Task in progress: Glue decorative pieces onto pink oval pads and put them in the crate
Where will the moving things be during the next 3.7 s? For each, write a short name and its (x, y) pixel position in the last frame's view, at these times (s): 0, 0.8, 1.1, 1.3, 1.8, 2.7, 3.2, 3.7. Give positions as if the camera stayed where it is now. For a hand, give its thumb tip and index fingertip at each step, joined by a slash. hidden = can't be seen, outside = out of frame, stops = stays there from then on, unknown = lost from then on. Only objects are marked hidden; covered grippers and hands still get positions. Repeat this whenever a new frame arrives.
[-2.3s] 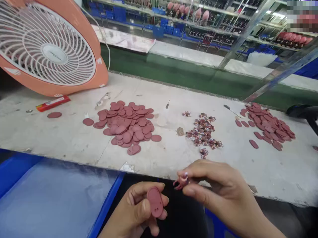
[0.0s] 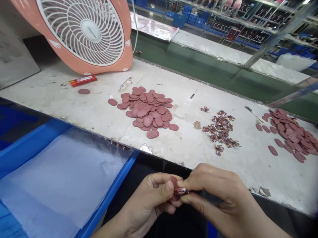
pink oval pad: (174, 188) (167, 189) (168, 187) (169, 185) (166, 179) (132, 154) hidden hidden
small red and white decorative figure: (181, 191) (173, 191) (174, 189) (175, 188) (171, 178) (125, 162) hidden hidden
left hand: (178, 181)/(184, 188) (170, 179)/(176, 187) (171, 178)/(177, 187) (172, 177)/(178, 188) (162, 170)/(170, 179) (126, 159)/(125, 160) (128, 152)/(126, 153) (124, 152)/(122, 153)
right hand: (186, 195)/(179, 196) (176, 195)/(172, 196) (177, 194)/(173, 194) (178, 193)/(172, 192) (182, 189)/(177, 174) (158, 195)/(155, 199) unknown

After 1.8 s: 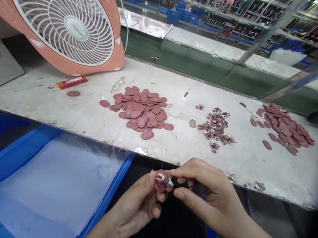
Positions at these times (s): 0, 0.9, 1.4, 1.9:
pink oval pad: (161, 181) (127, 157) hidden hidden
small red and white decorative figure: (165, 180) (120, 165) hidden hidden
left hand: (157, 173)/(165, 181) (120, 163)/(119, 164) (125, 154)/(122, 155) (120, 154)/(118, 156)
right hand: (176, 192)/(170, 176) (152, 199)/(149, 203) unknown

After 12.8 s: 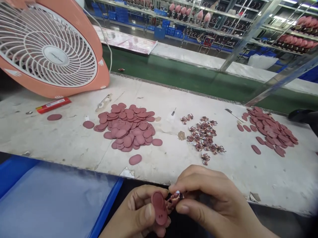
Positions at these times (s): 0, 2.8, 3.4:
pink oval pad: (159, 208) (156, 231) (150, 219)
small red and white decorative figure: (175, 199) outside (157, 214)
left hand: (158, 209)/(167, 201) outside/(166, 232) (147, 212)/(164, 208)
right hand: (175, 205)/(168, 193) outside (162, 234)/(153, 210)

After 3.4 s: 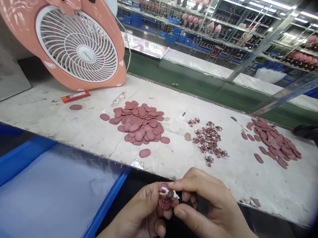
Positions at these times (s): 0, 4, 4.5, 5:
pink oval pad: (145, 153) (160, 162) (160, 180) (159, 203)
left hand: (163, 190)/(175, 193) (154, 159)/(155, 173) unknown
right hand: (176, 209)/(169, 189) (206, 150)/(200, 146) (174, 197)/(165, 188) (175, 126)/(177, 123)

